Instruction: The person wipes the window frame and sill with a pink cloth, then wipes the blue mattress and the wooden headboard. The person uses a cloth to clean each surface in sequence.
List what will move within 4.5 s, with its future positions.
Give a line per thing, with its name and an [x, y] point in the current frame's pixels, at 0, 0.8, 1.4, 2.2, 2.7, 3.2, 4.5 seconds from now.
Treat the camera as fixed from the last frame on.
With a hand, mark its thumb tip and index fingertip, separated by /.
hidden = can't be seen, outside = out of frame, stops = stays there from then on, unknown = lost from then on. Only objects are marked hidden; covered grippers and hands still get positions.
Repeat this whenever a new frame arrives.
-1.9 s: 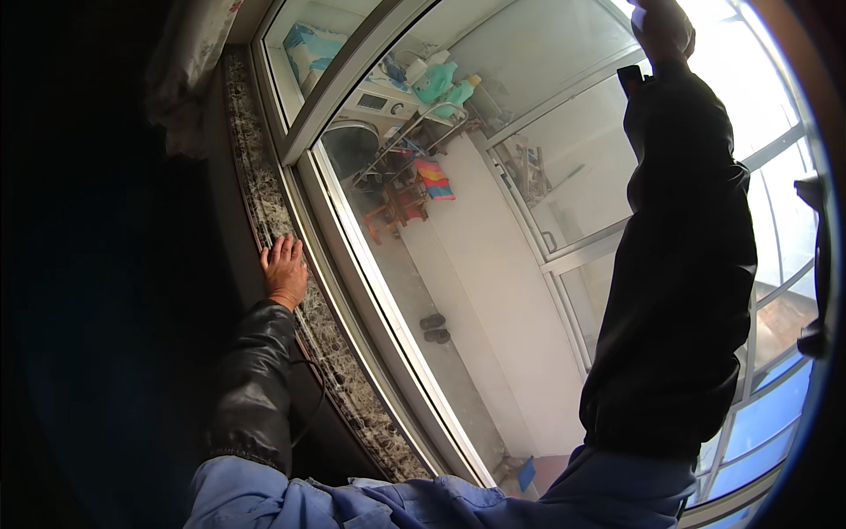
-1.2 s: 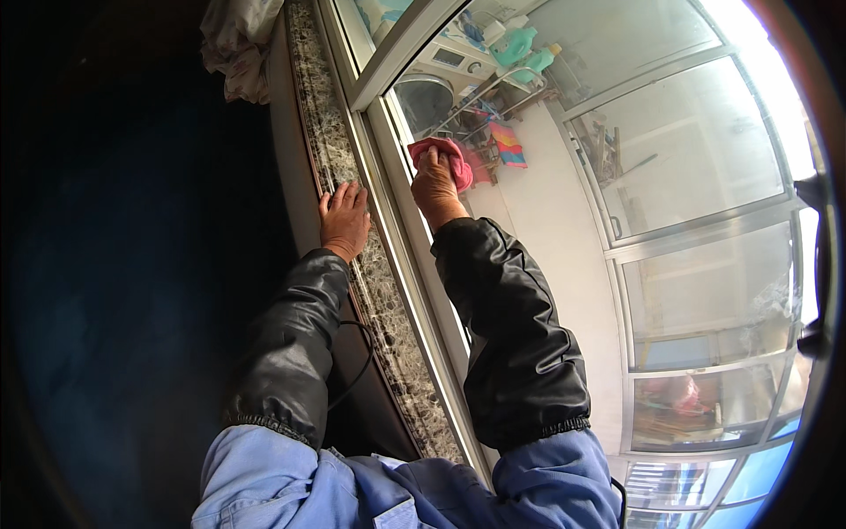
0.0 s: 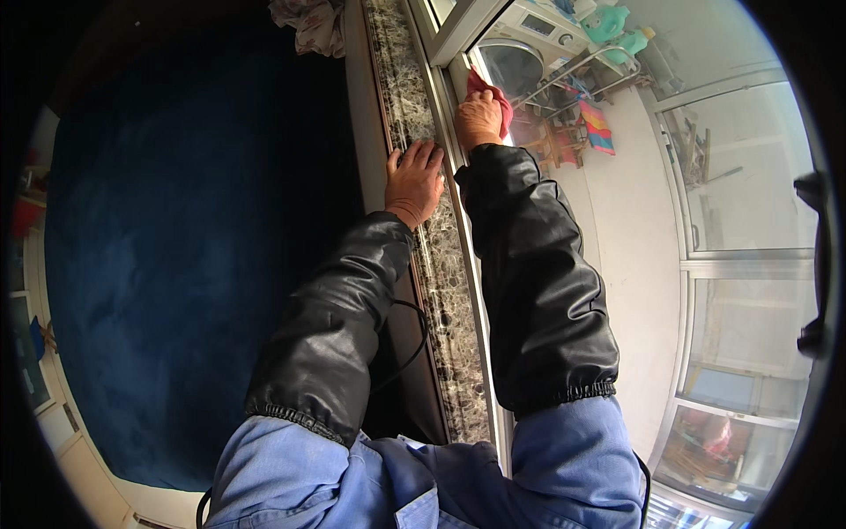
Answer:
pink cloth: [490, 102] [437, 227] [436, 253] [434, 257] [436, 259] [460, 310] [458, 351]
sliding glass window panel: [451, 16] [451, 16] [451, 16] [484, 4] [572, 44] [619, 90] [653, 257]
left hand: [440, 177]/[440, 151] [428, 172]/[431, 147] [439, 176]/[440, 148] outside [567, 114]/[561, 70] [590, 186]/[594, 136] [600, 384]/[636, 347]
right hand: [464, 115]/[468, 111] [413, 246]/[419, 225] [411, 278]/[409, 254] [412, 284]/[412, 260] [415, 280]/[414, 256] [417, 318]/[419, 293] [440, 376]/[447, 354]

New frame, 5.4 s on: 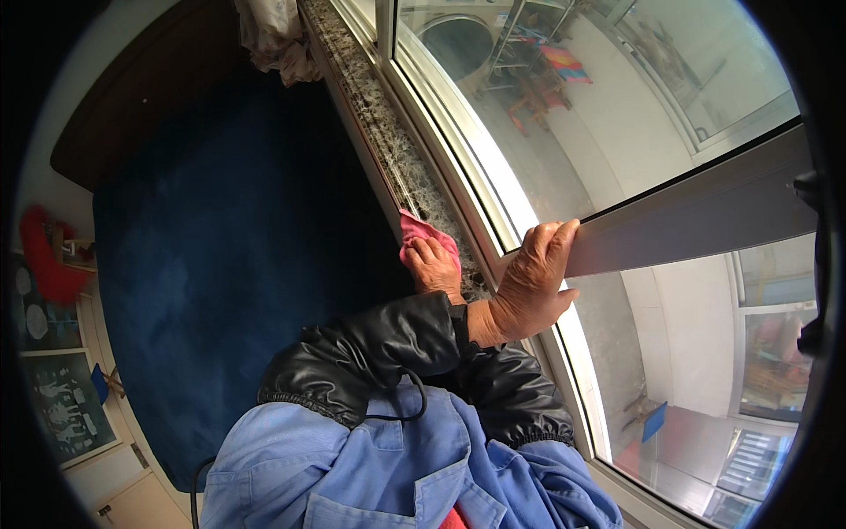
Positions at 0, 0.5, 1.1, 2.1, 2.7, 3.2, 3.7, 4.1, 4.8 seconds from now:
pink cloth: [427, 241] [423, 243] [478, 311] [586, 204] [739, 52] [677, 91] outside hidden hidden
sliding glass window panel: [588, 119] [568, 100] outside stops
left hand: [571, 288]/[577, 219] [573, 274]/[575, 218] [399, 361]/[408, 337] [491, 258]/[484, 224] [482, 235]/[470, 197] [470, 206]/[452, 175] [449, 172]/[433, 145] stops
right hand: [414, 265]/[410, 246] [415, 264]/[411, 250] [475, 334]/[469, 319] [553, 244]/[560, 222] [728, 68]/[709, 25] [675, 105]/[636, 56] outside unknown

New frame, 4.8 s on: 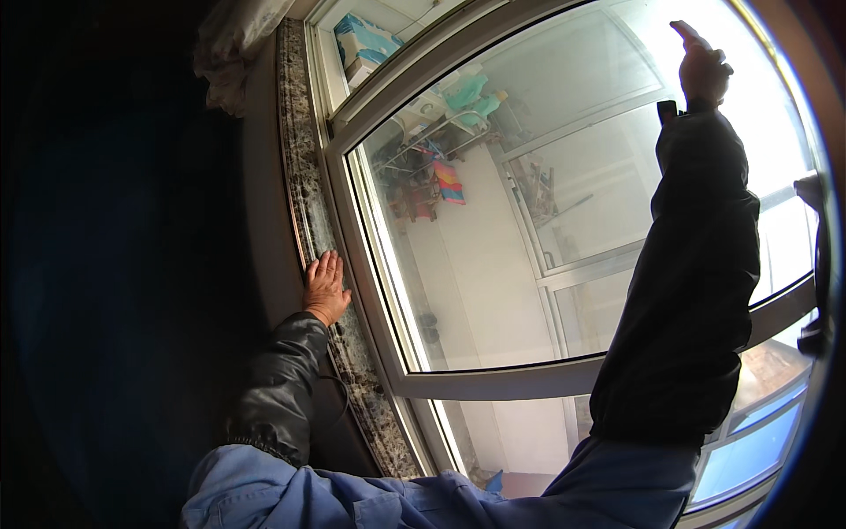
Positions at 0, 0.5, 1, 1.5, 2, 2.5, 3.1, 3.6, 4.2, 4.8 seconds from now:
pink cloth: [697, 46] [603, 25] [414, 133] [402, 203] [368, 209] [352, 202] [504, 318] [438, 306] [754, 157] [778, 229]
right hand: [684, 46]/[680, 32] [574, 19]/[580, 6] [388, 134]/[391, 125] [377, 212]/[376, 208] [356, 221]/[352, 212] [339, 218]/[338, 211] [493, 343]/[494, 324] [427, 313]/[429, 297] [744, 161]/[736, 147] [767, 233]/[765, 215]

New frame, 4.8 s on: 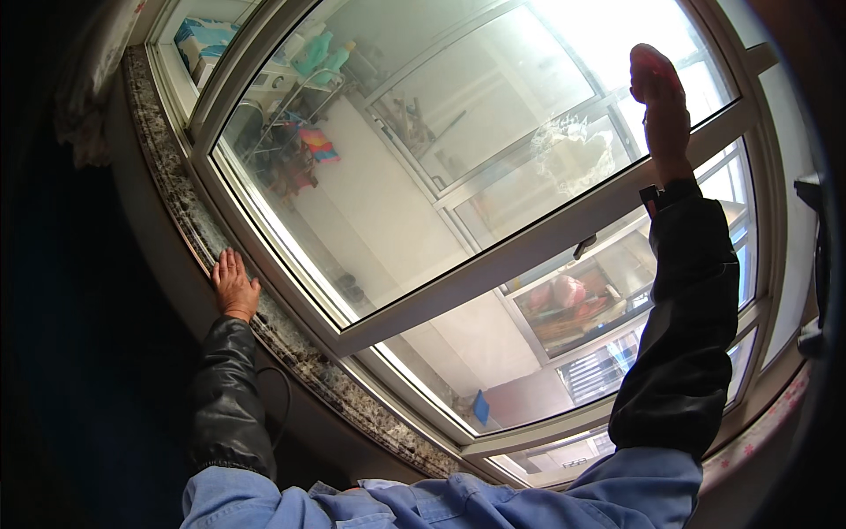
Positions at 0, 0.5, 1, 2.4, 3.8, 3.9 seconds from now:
pink cloth: [650, 73] [496, 182] [339, 262] [351, 401] [324, 321] [324, 320]
left hand: [256, 278]/[236, 252] [255, 280]/[236, 254] [257, 281]/[238, 255] [256, 290]/[237, 265] [247, 503]/[229, 500] [250, 517]/[233, 515]
right hand: [639, 78]/[633, 64] [499, 203]/[493, 177] [329, 277]/[326, 259] [361, 424]/[345, 408] [325, 342]/[320, 324] [324, 341]/[319, 323]

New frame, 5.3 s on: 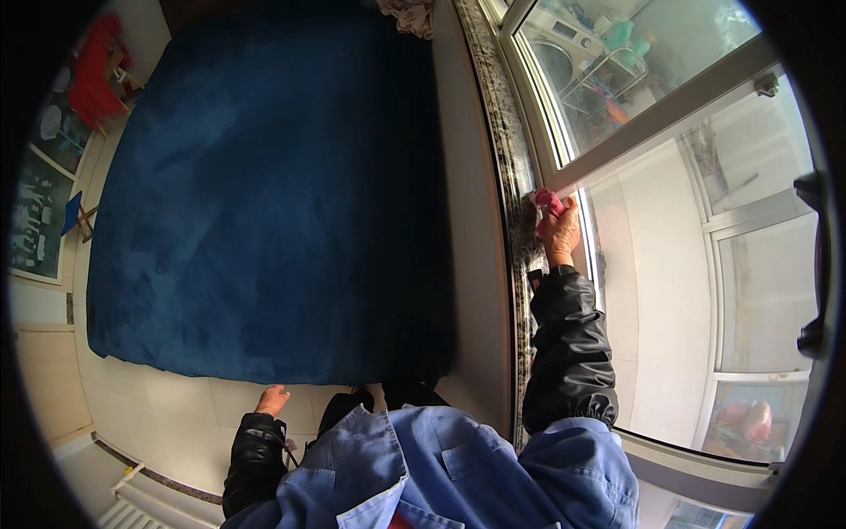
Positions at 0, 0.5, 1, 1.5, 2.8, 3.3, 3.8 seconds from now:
pink cloth: [550, 206] [561, 194] [541, 138] [553, 136] [507, 66] [489, 106] [484, 105]
sliding glass window panel: [621, 66] [624, 52] [578, 54] [575, 55] [516, 16] outside outside
left hand: [288, 393]/[281, 385] [300, 410]/[293, 406] [322, 361]/[313, 348] [440, 284]/[442, 258] [521, 174]/[514, 148] stops
right hand: [548, 203]/[567, 198] [564, 186]/[559, 190] [538, 138]/[540, 136] [553, 135]/[563, 130] [496, 60]/[499, 56] [491, 124]/[483, 103] [487, 126]/[476, 106]

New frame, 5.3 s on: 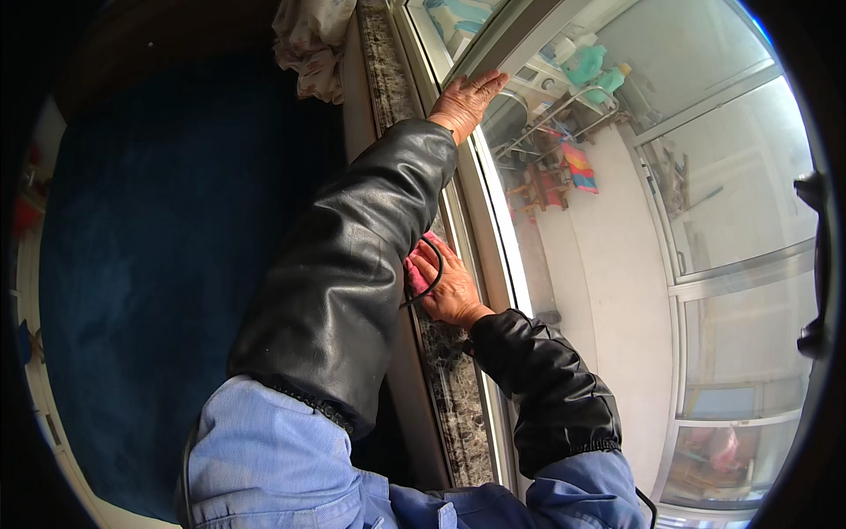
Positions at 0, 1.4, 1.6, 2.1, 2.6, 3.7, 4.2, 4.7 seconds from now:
pink cloth: [423, 263] [452, 373] [457, 386] [460, 387] [466, 421] [357, 430] [339, 409] [350, 395]
sliding glass window panel: [469, 29] [460, 140] [460, 140] hidden hidden hidden hidden hidden
left hand: [465, 98]/[498, 78] [322, 527]/[314, 512] outside/[315, 521] outside outside/[289, 518] [269, 482]/[230, 459] stops
right hand: [420, 286]/[415, 256] [434, 399]/[442, 370] [439, 409]/[445, 387] [449, 403]/[452, 382] [463, 435]/[461, 419] [350, 427]/[351, 419] [343, 418]/[334, 412] [350, 411]/[347, 394]

